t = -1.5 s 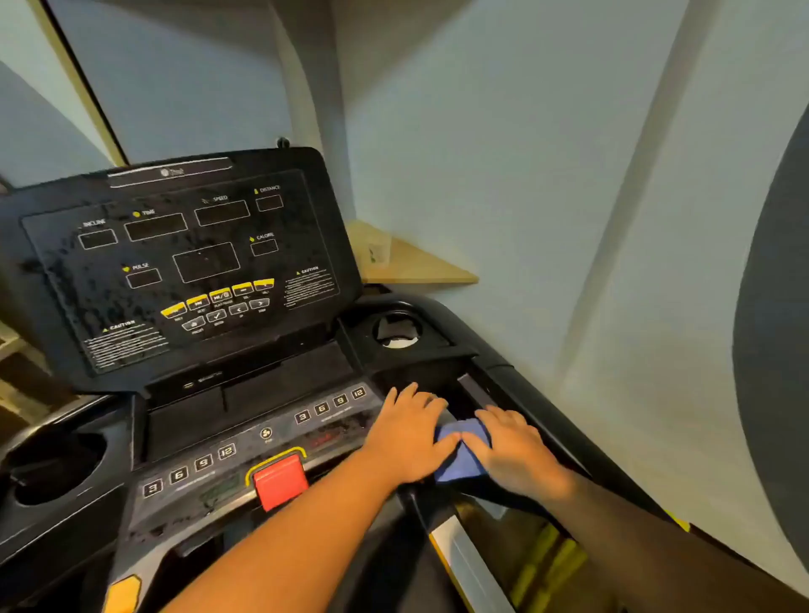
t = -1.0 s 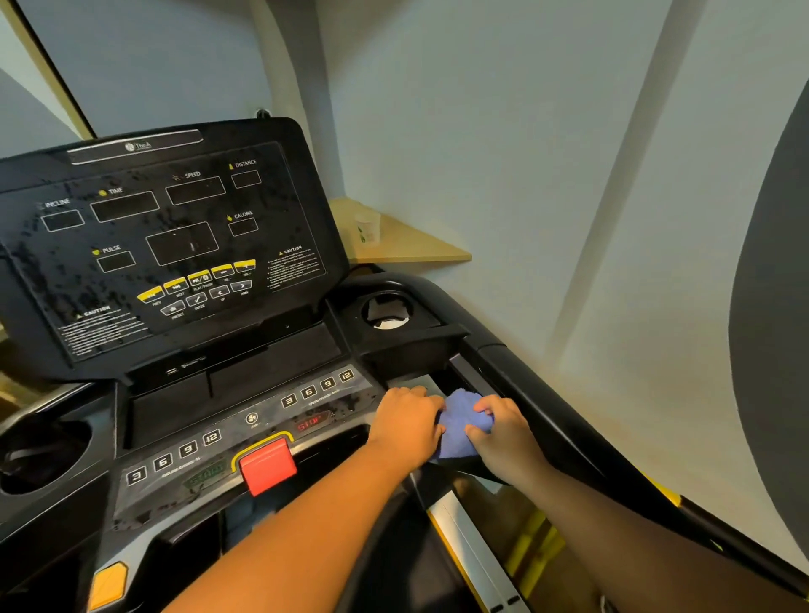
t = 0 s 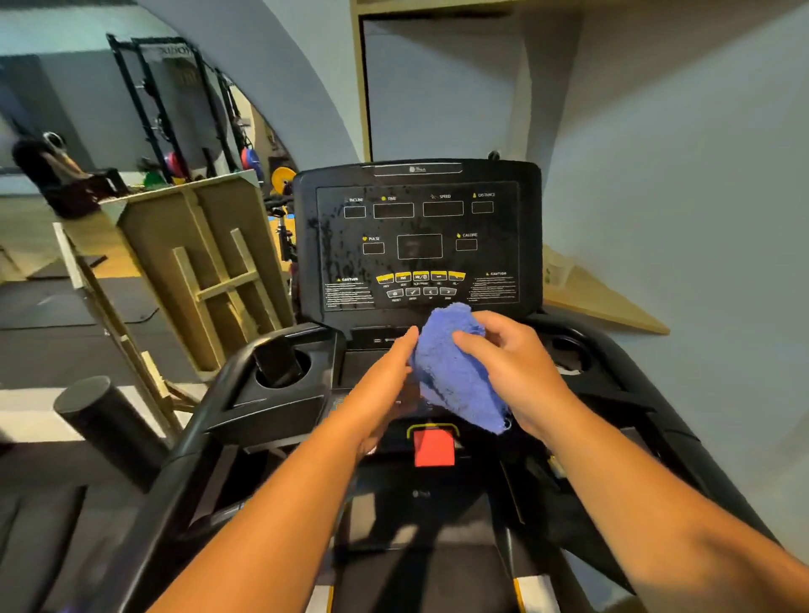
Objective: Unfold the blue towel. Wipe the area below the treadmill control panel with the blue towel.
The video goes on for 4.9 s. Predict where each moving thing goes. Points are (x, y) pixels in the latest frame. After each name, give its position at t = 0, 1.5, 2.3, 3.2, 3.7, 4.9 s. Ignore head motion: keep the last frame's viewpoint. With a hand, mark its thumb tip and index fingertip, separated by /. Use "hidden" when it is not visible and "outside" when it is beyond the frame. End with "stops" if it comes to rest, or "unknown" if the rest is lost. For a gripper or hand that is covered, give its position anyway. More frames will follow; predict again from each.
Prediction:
blue towel: (455, 368) (396, 353) (367, 416) (381, 422) (367, 427) (351, 422)
left hand: (426, 329)/(453, 349) (291, 362)/(322, 373) (274, 459)/(288, 466) (275, 463)/(286, 477) (275, 462)/(286, 479) (275, 465)/(280, 489)
right hand: (456, 332)/(446, 327) (448, 311)/(408, 311) (319, 440)/(350, 403) (335, 468)/(353, 413) (351, 474)/(333, 424) (331, 461)/(328, 413)

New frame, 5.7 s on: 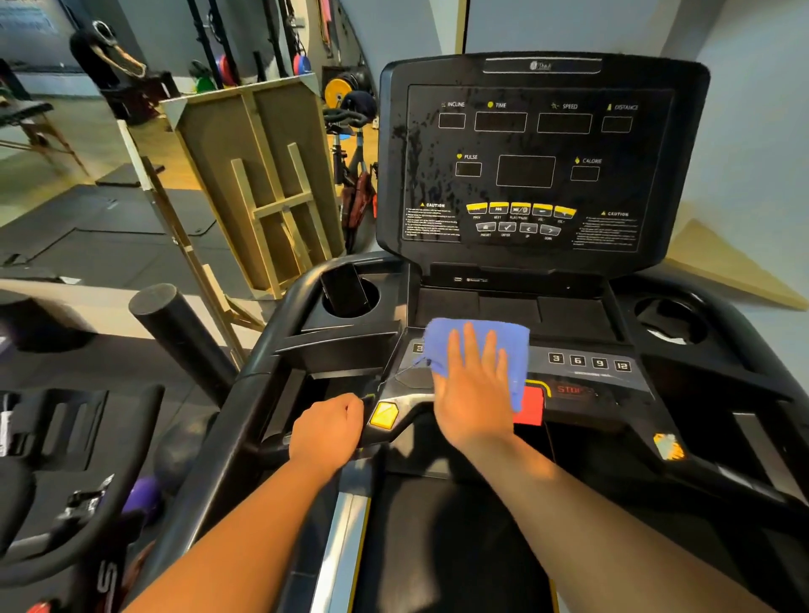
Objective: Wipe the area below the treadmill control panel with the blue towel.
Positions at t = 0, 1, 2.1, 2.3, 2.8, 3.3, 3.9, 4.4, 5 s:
blue towel: (478, 360) (527, 368) (513, 368) (550, 383) (584, 390) (626, 396) (602, 384) (605, 384) (478, 369)
left hand: (347, 399)/(350, 424) (354, 411)/(353, 419) (351, 419)/(350, 413) (350, 421)/(350, 415) (348, 423)/(349, 411) (352, 401)/(348, 417) (354, 403)/(348, 419) (349, 409)/(351, 412) (350, 419)/(347, 417)
right hand: (439, 372)/(456, 331) (484, 375)/(506, 337) (483, 392)/(485, 349) (534, 419)/(524, 372) (567, 427)/(561, 378) (599, 418)/(607, 375) (560, 389)/(582, 353) (564, 382)/(590, 349) (438, 384)/(461, 340)

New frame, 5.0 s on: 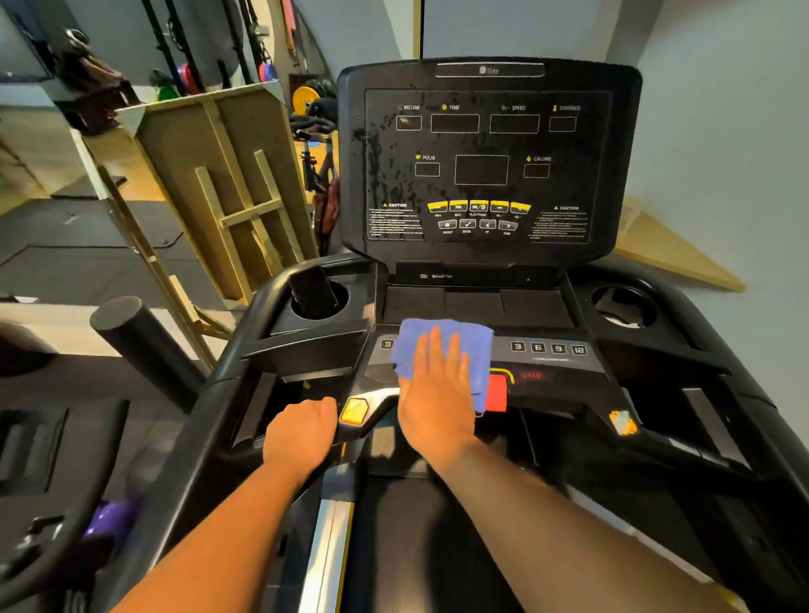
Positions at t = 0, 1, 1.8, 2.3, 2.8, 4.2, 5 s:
blue towel: (444, 360) (512, 359) (577, 368) (392, 369) (395, 370) (536, 358) (544, 390)
right hand: (406, 377)/(426, 334) (468, 361)/(497, 329) (547, 378)/(564, 343) (357, 408)/(363, 359) (378, 409)/(368, 363) (511, 386)/(509, 343) (531, 447)/(519, 392)

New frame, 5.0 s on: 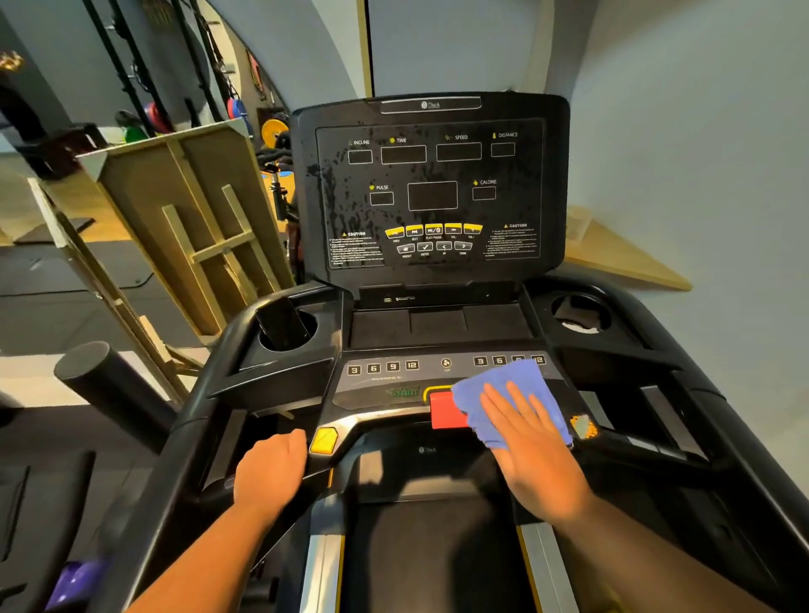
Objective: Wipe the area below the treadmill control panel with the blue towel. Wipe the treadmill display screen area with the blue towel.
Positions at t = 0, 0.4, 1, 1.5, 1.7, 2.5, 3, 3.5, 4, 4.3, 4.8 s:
blue towel: (509, 401) (511, 373) (512, 290) (413, 127) (366, 188) (336, 247) (340, 262) (349, 244) (356, 237) (385, 171) (352, 155)
left hand: (292, 452)/(291, 446) (299, 406)/(311, 424) (316, 348)/(322, 354) (317, 347)/(324, 353) (318, 339)/(321, 351) (310, 336)/(309, 356) stops
right hand: (501, 458)/(486, 405) (522, 355)/(506, 363) (560, 282)/(516, 276) (383, 135)/(394, 113) (346, 223)/(341, 179) (333, 286)/(311, 253) (336, 300)/(314, 267) (352, 276)/(332, 245) (348, 275)/(331, 237) (373, 207)/(365, 167) (340, 191)/(329, 150)

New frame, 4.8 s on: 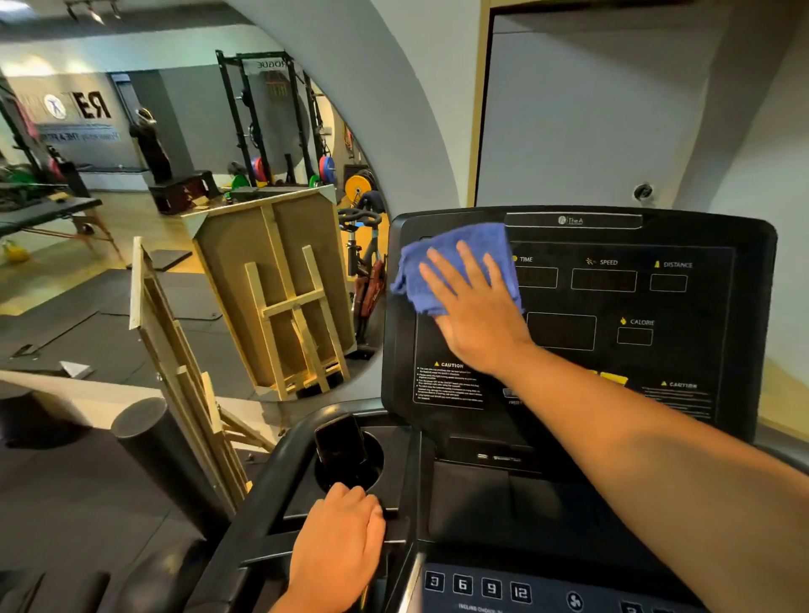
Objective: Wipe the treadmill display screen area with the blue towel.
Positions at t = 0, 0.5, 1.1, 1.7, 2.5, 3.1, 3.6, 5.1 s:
blue towel: (459, 270) (438, 280) (463, 308) (504, 325) (559, 357) (575, 407) (592, 346) (642, 311)
right hand: (438, 311)/(432, 262) (413, 324)/(402, 276) (444, 352)/(430, 304) (490, 367)/(472, 321) (543, 406)/(528, 355) (571, 459)/(543, 408) (577, 390)/(562, 342) (590, 338)/(606, 290)

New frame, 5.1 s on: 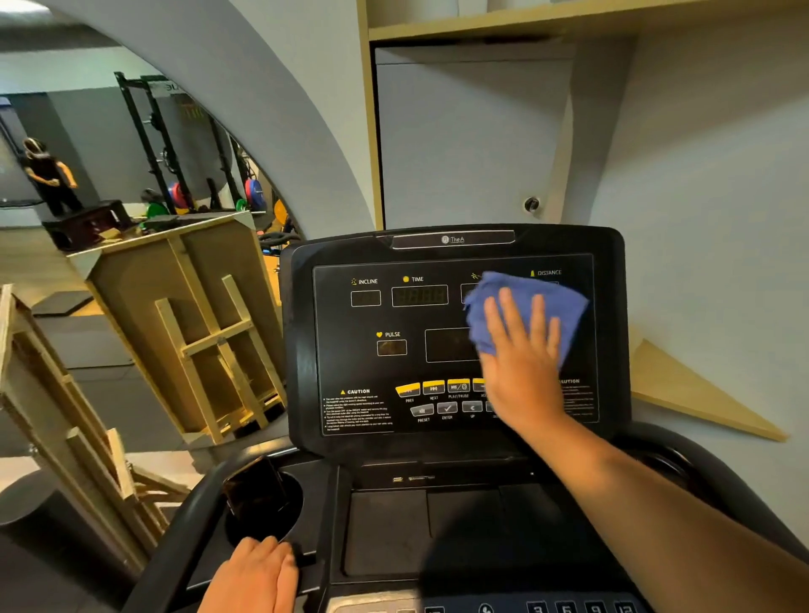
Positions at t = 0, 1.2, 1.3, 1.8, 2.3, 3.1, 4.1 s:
blue towel: (525, 319) (542, 427) (505, 431) (489, 433) (397, 441) (483, 447) (507, 443)
left hand: (295, 556)/(291, 569) (292, 558)/(293, 579) (291, 561)/(290, 583) (291, 552)/(298, 571) (289, 558)/(288, 591) (289, 556)/(294, 584) (288, 554)/(295, 580)
right hand: (483, 348)/(494, 302) (511, 467)/(512, 412) (485, 478)/(475, 425) (490, 480)/(460, 440) (389, 501)/(372, 452) (477, 489)/(453, 444) (491, 480)/(478, 441)

